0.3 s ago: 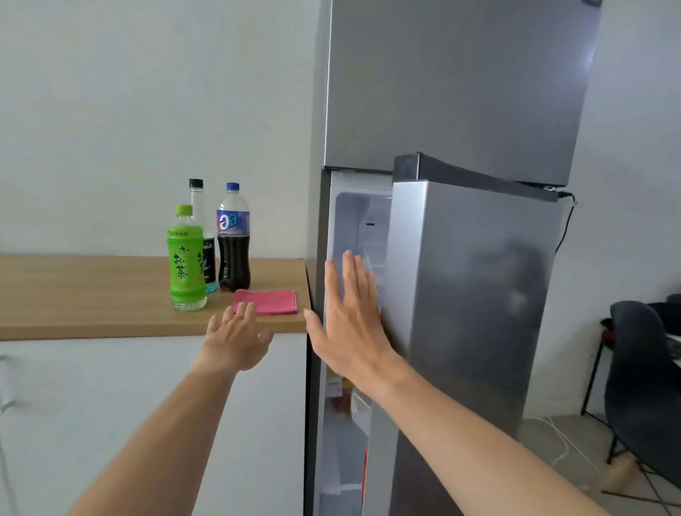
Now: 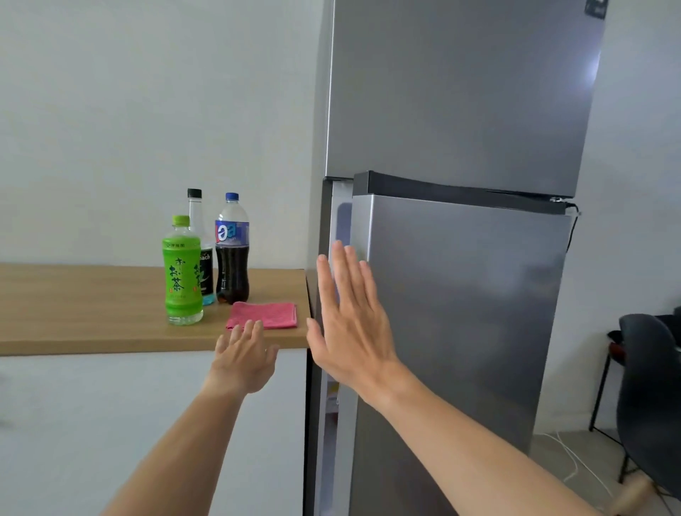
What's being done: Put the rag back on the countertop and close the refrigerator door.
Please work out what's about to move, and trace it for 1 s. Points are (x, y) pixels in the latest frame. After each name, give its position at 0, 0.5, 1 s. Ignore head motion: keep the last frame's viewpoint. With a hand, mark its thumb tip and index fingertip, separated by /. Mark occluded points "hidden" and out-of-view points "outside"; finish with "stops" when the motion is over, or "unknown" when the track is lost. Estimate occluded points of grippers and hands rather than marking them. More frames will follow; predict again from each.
silver lower refrigerator door: (455, 353) (447, 344) (437, 340)
left hand: (274, 341)/(257, 318) (287, 346)/(280, 324) (292, 347)/(284, 321)
right hand: (315, 313)/(331, 255) (342, 318)/(365, 263) (331, 324)/(347, 279)

